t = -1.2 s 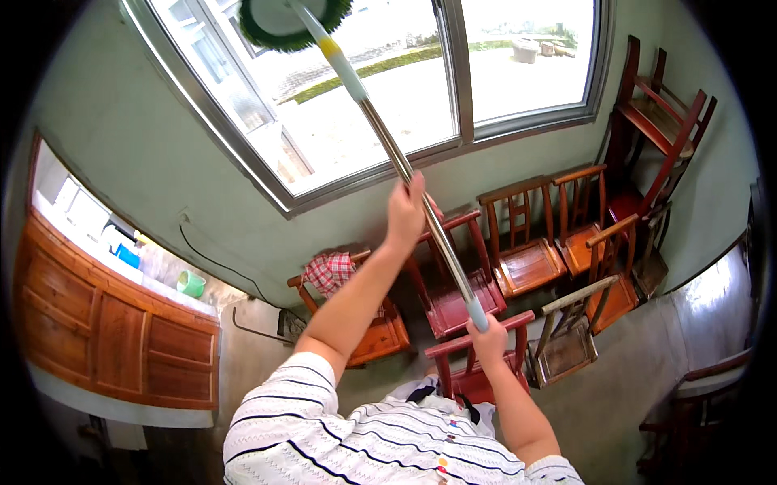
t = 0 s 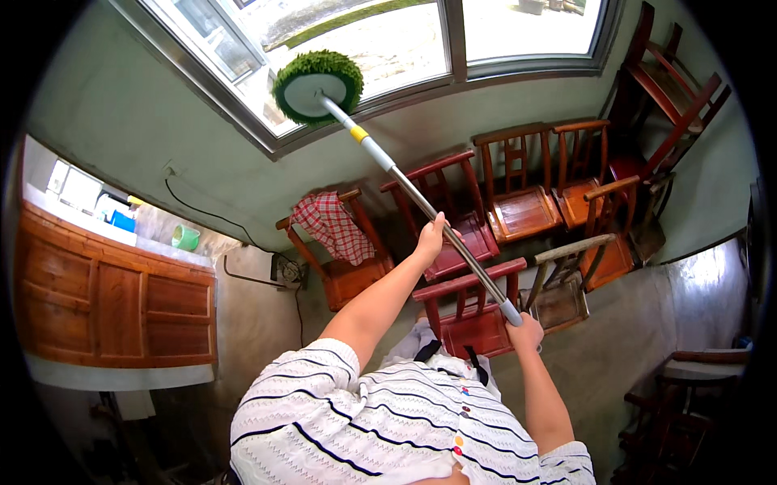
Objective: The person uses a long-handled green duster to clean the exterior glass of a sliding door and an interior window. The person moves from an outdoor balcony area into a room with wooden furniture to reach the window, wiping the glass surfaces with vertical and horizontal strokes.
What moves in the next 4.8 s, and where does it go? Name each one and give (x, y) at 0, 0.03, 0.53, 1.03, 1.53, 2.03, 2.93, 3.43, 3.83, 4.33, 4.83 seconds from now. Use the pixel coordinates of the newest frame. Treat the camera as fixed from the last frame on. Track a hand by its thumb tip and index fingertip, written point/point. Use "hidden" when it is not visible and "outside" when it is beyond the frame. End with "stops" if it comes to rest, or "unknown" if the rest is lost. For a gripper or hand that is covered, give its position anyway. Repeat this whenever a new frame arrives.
long-handled green duster: (387, 165) (387, 167) (302, 93) outside (263, 85) (358, 184) outside (443, 6) (461, 131) (469, 159) (397, 266)
left hand: (441, 211)/(448, 225) (439, 212)/(447, 226) (371, 136)/(388, 155) outside/(245, 9) (327, 127)/(346, 146) (407, 212)/(421, 224) outside/(416, 7) (472, 90)/(459, 102) (491, 201)/(483, 213) (507, 233)/(497, 242) (338, 216)/(341, 219)
right hand: (508, 319)/(516, 321) (509, 320)/(517, 323) (480, 259)/(488, 262) (356, 135)/(371, 140) (431, 242)/(441, 244) (507, 305)/(516, 307) (462, 187)/(468, 194) (468, 250)/(473, 259) (495, 333)/(499, 336) (516, 357)/(521, 358) (542, 382)/(549, 382)

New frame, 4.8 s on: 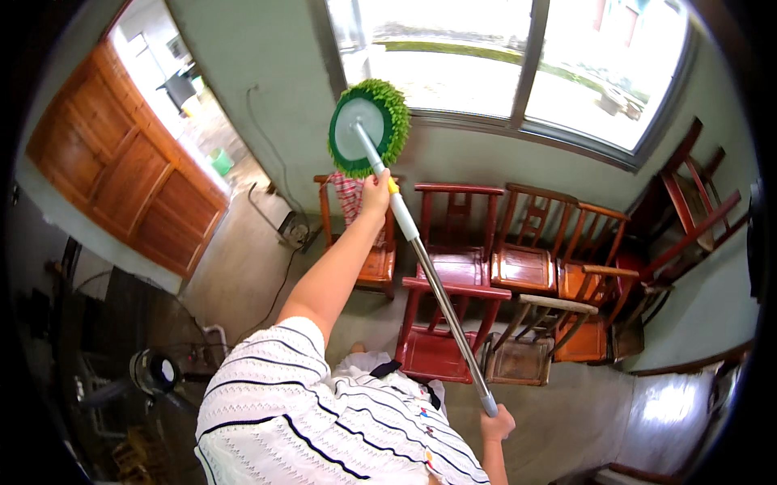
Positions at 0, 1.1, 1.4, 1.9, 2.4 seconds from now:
long-handled green duster: (410, 233) (252, 271) (235, 272) (207, 228) (199, 211)
left hand: (385, 172)/(384, 178) (228, 233)/(235, 238) (205, 238)/(210, 240) (184, 215)/(182, 214) (173, 199)/(174, 203)
right hand: (485, 410)/(492, 412) (342, 325)/(343, 309) (310, 289)/(312, 271) (263, 198)/(263, 181) (279, 112)/(275, 95)

